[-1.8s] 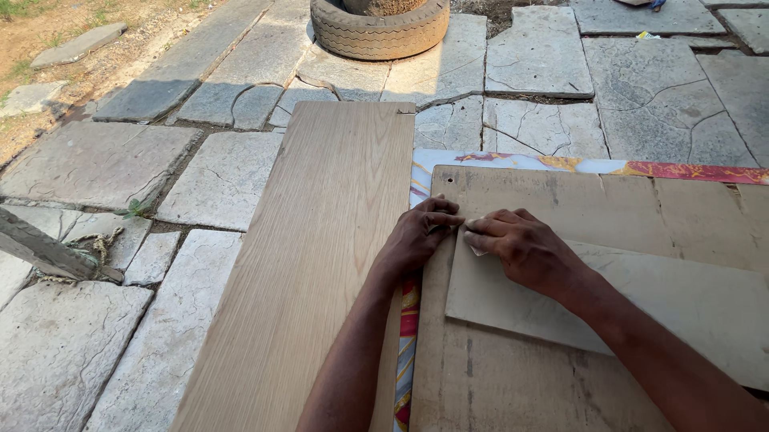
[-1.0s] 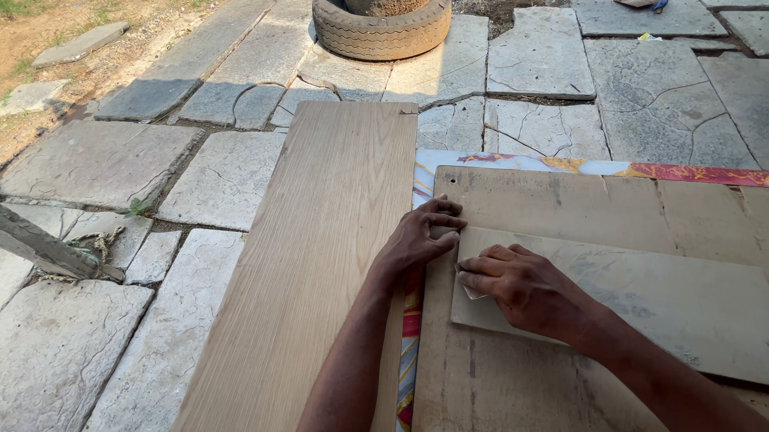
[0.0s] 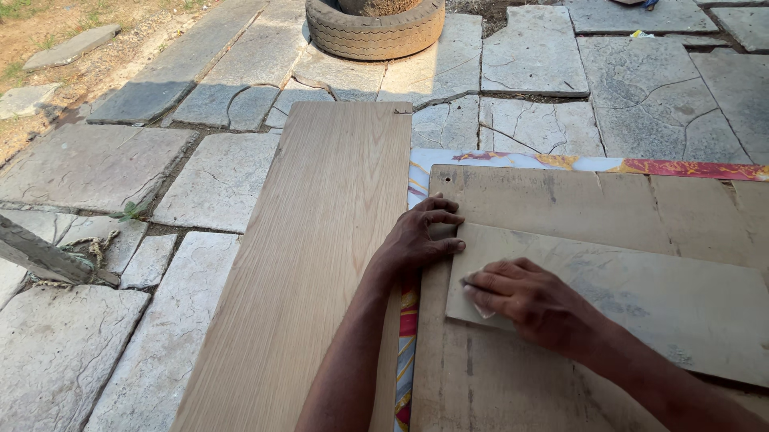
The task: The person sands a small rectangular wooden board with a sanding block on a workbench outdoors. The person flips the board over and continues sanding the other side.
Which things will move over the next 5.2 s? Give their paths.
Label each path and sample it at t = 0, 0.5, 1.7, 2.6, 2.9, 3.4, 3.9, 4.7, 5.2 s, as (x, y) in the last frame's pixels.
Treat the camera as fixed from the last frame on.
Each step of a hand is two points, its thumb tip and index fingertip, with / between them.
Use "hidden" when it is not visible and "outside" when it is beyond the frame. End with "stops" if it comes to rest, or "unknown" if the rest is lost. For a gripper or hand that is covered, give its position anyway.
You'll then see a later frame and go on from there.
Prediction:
folded piece of sandpaper: (478, 300) (500, 310) (566, 270) (659, 284) (661, 276) (584, 344) (638, 285) (587, 339) (611, 303)
left hand: (462, 248)/(460, 223) (463, 249)/(459, 229) (463, 249)/(458, 225) (462, 249)/(457, 226) (460, 247)/(457, 225) (486, 249)/(485, 230) stops
right hand: (492, 304)/(467, 287) (522, 318)/(494, 302) (588, 278)/(560, 260) (678, 299)/(654, 275) (675, 289)/(656, 267) (595, 348)/(570, 325) (659, 295)/(634, 274) (609, 346)/(573, 326) (624, 312)/(602, 292)

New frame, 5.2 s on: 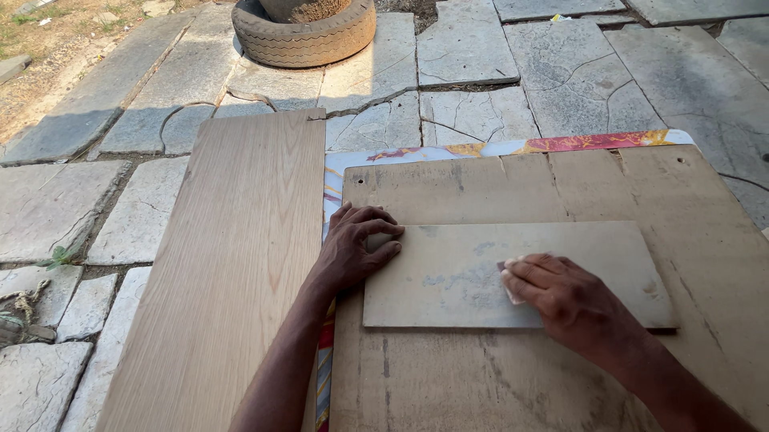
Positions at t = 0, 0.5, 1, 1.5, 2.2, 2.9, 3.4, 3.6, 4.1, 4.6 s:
folded piece of sandpaper: (513, 283) (516, 278) (500, 314) (544, 274) (527, 326) (552, 321) (533, 331) (570, 295) (551, 320) (607, 309)
left hand: (396, 246)/(398, 231) (397, 247)/(399, 233) (396, 247)/(398, 233) (398, 247)/(401, 235) (493, 330)/(494, 261) stops
right hand: (525, 290)/(505, 273) (531, 280)/(510, 269) (523, 322)/(496, 316) (557, 281)/(534, 271) (546, 331)/(516, 321) (566, 327)/(545, 314) (541, 343)/(527, 326) (589, 305)/(559, 288) (573, 337)/(547, 311) (617, 325)/(601, 299)

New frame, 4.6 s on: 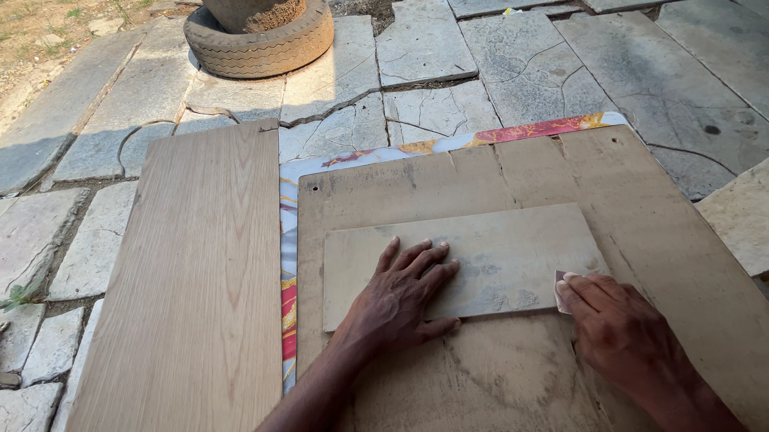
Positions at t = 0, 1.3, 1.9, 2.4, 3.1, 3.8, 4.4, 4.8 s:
folded piece of sandpaper: (566, 293) (545, 299) (536, 306) (534, 313) (546, 303) (562, 300) (575, 306) (554, 290)
right hand: (576, 307)/(560, 283) (551, 308)/(542, 292) (544, 315)/(536, 300) (551, 324)/(531, 302) (555, 316)/(539, 291) (576, 308)/(556, 288) (574, 300)/(556, 292) (557, 298)/(549, 278)

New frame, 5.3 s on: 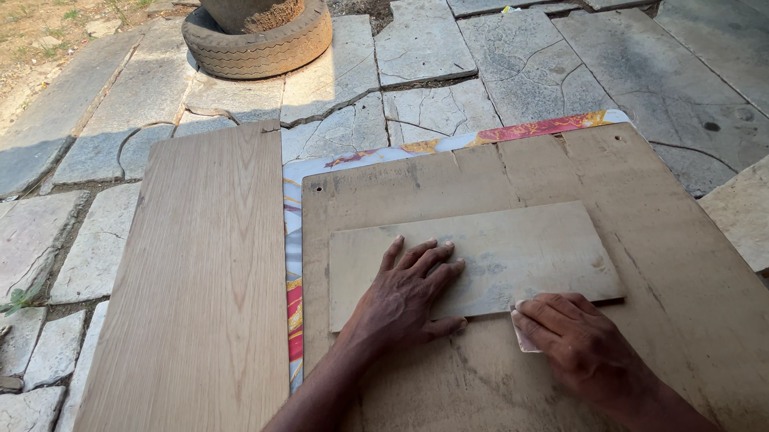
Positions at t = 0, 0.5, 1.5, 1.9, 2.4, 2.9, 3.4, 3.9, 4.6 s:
folded piece of sandpaper: (526, 329) (550, 301) (571, 322) (608, 299) (601, 311) (618, 308) (611, 293) (594, 259) (596, 267)
right hand: (533, 333)/(519, 315) (560, 305)/(548, 291) (583, 337)/(568, 313) (618, 307)/(607, 290) (621, 322)/(602, 299) (645, 319)/(614, 296) (634, 301)/(606, 284) (612, 262)/(591, 252) (624, 274)/(595, 262)

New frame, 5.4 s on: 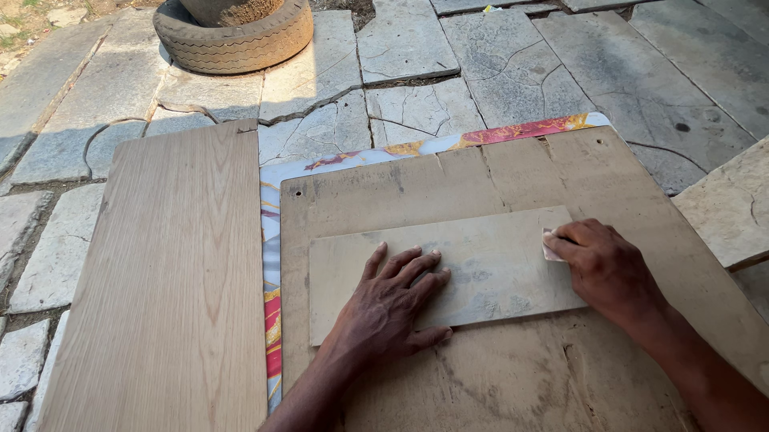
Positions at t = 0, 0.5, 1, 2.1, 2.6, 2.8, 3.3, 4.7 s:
folded piece of sandpaper: (553, 245) (541, 257) (529, 238) (512, 260) (506, 249) (519, 324) (501, 320) (476, 269)
right hand: (572, 250)/(551, 241) (559, 260)/(537, 249) (548, 244)/(527, 236) (532, 260)/(508, 251) (526, 254)/(504, 244) (538, 328)/(512, 307) (515, 319)/(495, 304) (488, 270)/(473, 261)

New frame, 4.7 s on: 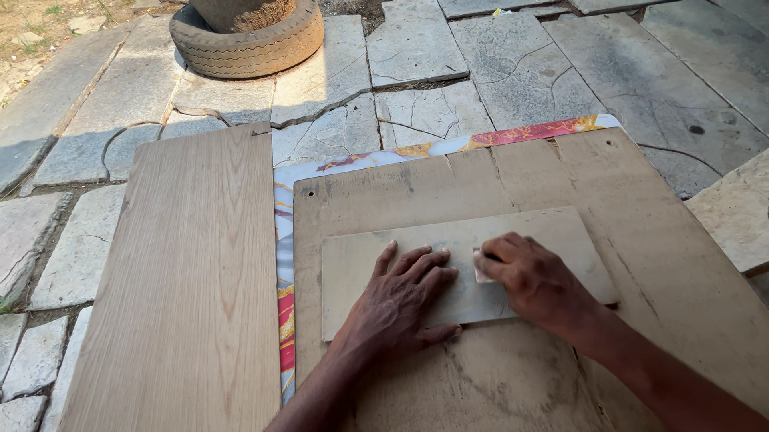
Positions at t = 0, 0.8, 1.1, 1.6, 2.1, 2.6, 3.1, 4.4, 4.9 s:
folded piece of sandpaper: (483, 266) (483, 245) (477, 309) (473, 318) (470, 321) (464, 320) (456, 317) (451, 262) (449, 301)
left hand: (459, 328)/(449, 266) (458, 330)/(445, 267) (459, 328)/(439, 259) (460, 329)/(436, 251) (461, 330)/(431, 248) (463, 329)/(430, 245) (460, 333)/(428, 244) stops
right hand: (495, 267)/(480, 258) (499, 247)/(477, 237) (489, 316)/(470, 299) (491, 319)/(465, 304) (487, 320)/(461, 306) (482, 316)/(458, 303) (473, 316)/(450, 301) (469, 266)/(444, 255) (467, 296)/(441, 285)

